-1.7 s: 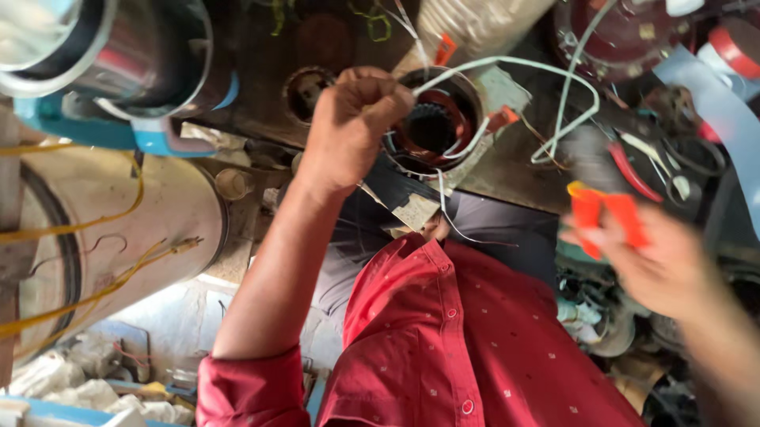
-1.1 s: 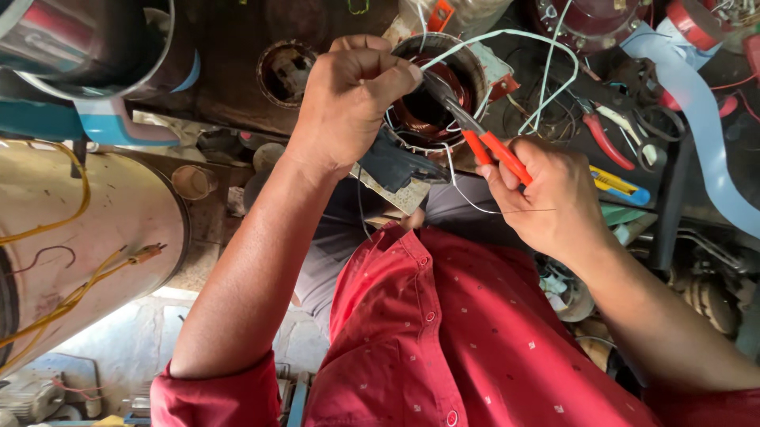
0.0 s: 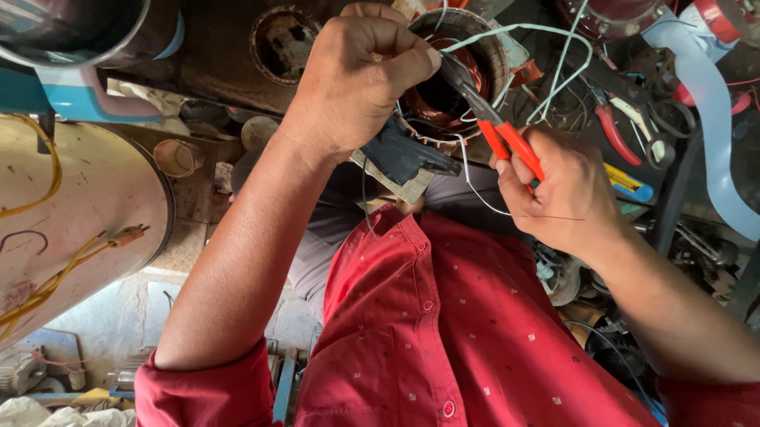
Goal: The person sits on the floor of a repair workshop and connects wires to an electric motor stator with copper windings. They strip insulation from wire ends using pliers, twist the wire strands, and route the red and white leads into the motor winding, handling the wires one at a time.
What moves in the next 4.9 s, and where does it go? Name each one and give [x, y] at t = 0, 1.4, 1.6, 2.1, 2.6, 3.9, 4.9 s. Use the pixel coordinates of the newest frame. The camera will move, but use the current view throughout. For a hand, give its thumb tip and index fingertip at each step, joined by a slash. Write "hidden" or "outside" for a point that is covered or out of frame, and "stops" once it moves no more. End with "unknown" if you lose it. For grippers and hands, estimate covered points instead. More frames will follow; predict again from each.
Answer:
orange-handled pliers: [490, 119] [491, 115] [492, 115] [601, 101] hidden [616, 75] [616, 75]
long white wire sleeve: [558, 31] [556, 25] [558, 35] [646, 15] stops
left hand: [429, 62]/[423, 67] [423, 67]/[420, 64] [430, 67]/[426, 62] [316, 114]/[312, 37] [390, 103]/[388, 80] [410, 155]/[405, 149] [334, 145]/[345, 128]
right hand: [499, 165]/[505, 155] [507, 159]/[522, 155] [503, 152]/[530, 156] [586, 121]/[618, 117] [507, 123]/[511, 75] [489, 114]/[466, 100] [489, 48]/[505, 32]

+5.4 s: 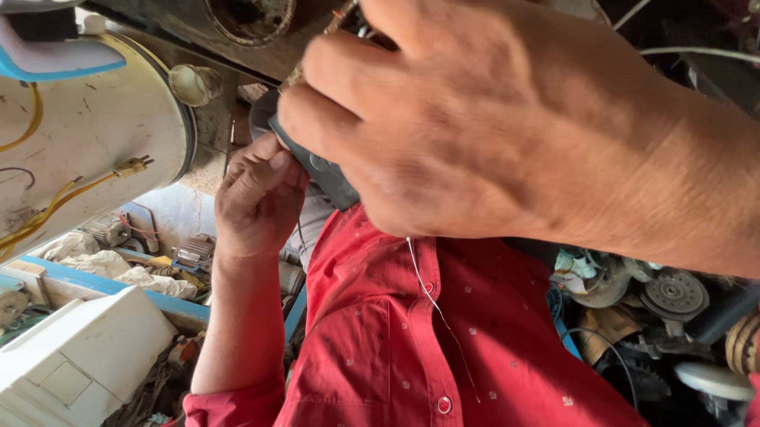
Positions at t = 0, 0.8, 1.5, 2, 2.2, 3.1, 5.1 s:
left hand: [271, 161]/[305, 149] [304, 172]/[314, 161] [321, 154]/[322, 143] [327, 142]/[337, 141] [329, 140]/[341, 139] [292, 164]/[307, 162] unknown
right hand: [374, 122]/[391, 94] [350, 140]/[374, 116] [378, 155]/[410, 153] [466, 104]/[502, 104] [465, 68]/[502, 66] [413, 55]/[444, 43] unknown

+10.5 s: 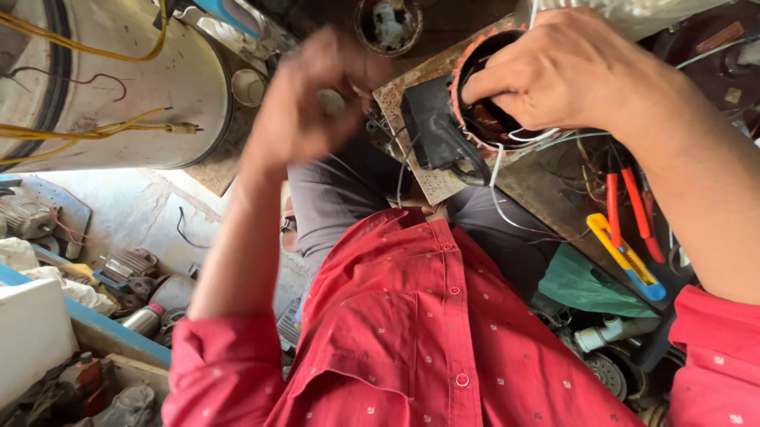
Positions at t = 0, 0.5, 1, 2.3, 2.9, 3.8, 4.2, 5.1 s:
yellow and blue utility knife: [625, 256] [625, 256] [590, 240] [591, 264] [572, 274] [566, 281] [636, 253] [698, 173]
red wire: hidden hidden outside outside outside outside outside [701, 282]
left hand: [389, 82]/[417, 44] [347, 115]/[366, 103] unknown
right hand: [493, 96]/[467, 93] [475, 110]/[449, 105] [594, 232]/[608, 226] [731, 320]/[742, 325] outside outside outside outside

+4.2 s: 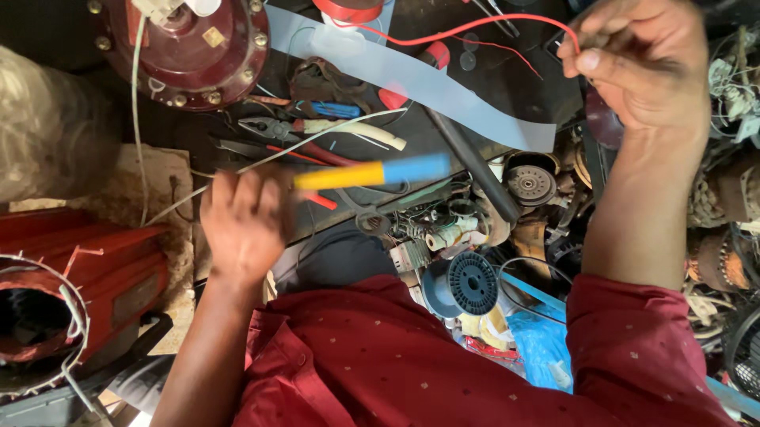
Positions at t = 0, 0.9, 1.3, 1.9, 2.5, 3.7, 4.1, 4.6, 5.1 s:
yellow and blue utility knife: [362, 174] [305, 72] stops
red wire: [493, 20] [447, 107] hidden hidden outside [43, 389] [28, 410] [60, 213] [63, 282]
left hand: [310, 188]/[285, 181] [321, 267]/[315, 258] [335, 143]/[337, 146] [313, 408]/[241, 328] outside [131, 399]/[126, 404] outside outside [122, 324]/[120, 307]
right hand: [576, 58]/[589, 39] [539, 66]/[537, 54] unknown

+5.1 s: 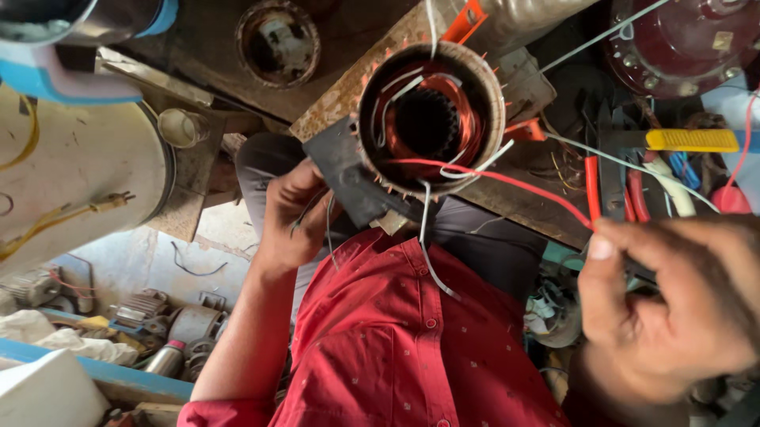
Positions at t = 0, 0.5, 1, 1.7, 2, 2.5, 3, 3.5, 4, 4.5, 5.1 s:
red wire: [505, 178] [492, 194] [468, 228] [473, 195] [451, 161] [327, 176] [330, 177] [668, 280] [583, 298] [557, 259] [558, 220]
left hand: [342, 186]/[352, 172] [340, 201]/[350, 179] [339, 194]/[334, 177] [338, 187]/[332, 178] [336, 180]/[329, 167] [285, 204]/[289, 197] [281, 207]/[281, 206] outside [555, 302]/[563, 290] [532, 260]/[539, 248] [540, 239]/[547, 224]
right hand: [614, 237]/[618, 220] [593, 258]/[601, 235] [567, 295]/[575, 272] [567, 242]/[572, 212] [532, 182]/[534, 171] [475, 161]/[473, 149] [506, 145]/[516, 141] outside [635, 316]/[689, 309] [644, 239]/[668, 240] [600, 230]/[629, 227]

